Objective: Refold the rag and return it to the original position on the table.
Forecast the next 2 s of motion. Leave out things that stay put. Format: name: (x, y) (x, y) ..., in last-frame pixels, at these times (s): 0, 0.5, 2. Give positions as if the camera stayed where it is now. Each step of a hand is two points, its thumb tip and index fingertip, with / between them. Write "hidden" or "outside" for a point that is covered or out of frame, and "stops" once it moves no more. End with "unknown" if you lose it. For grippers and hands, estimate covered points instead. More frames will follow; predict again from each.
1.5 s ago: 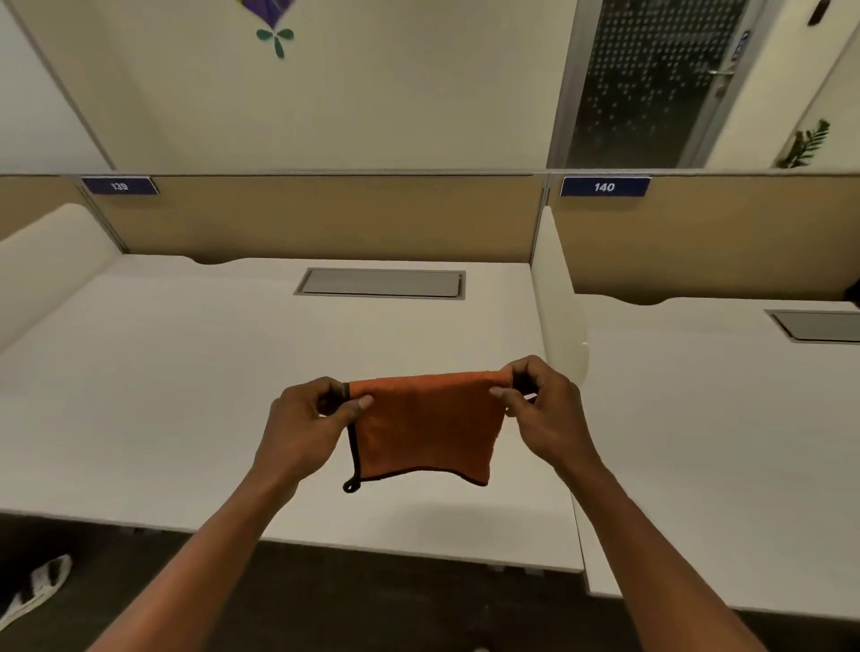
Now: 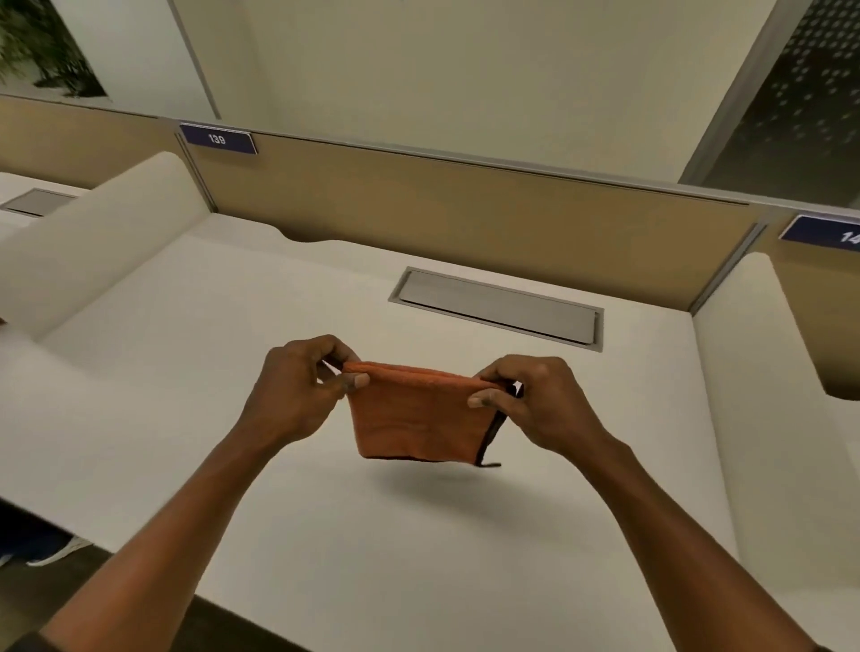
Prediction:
orange rag with black trim: (422, 415) (348, 326) (367, 332)
left hand: (366, 376)/(356, 373) (317, 284)/(310, 283) (346, 346)/(351, 310)
right hand: (469, 394)/(475, 384) (390, 304)/(400, 293) (382, 358)/(396, 330)

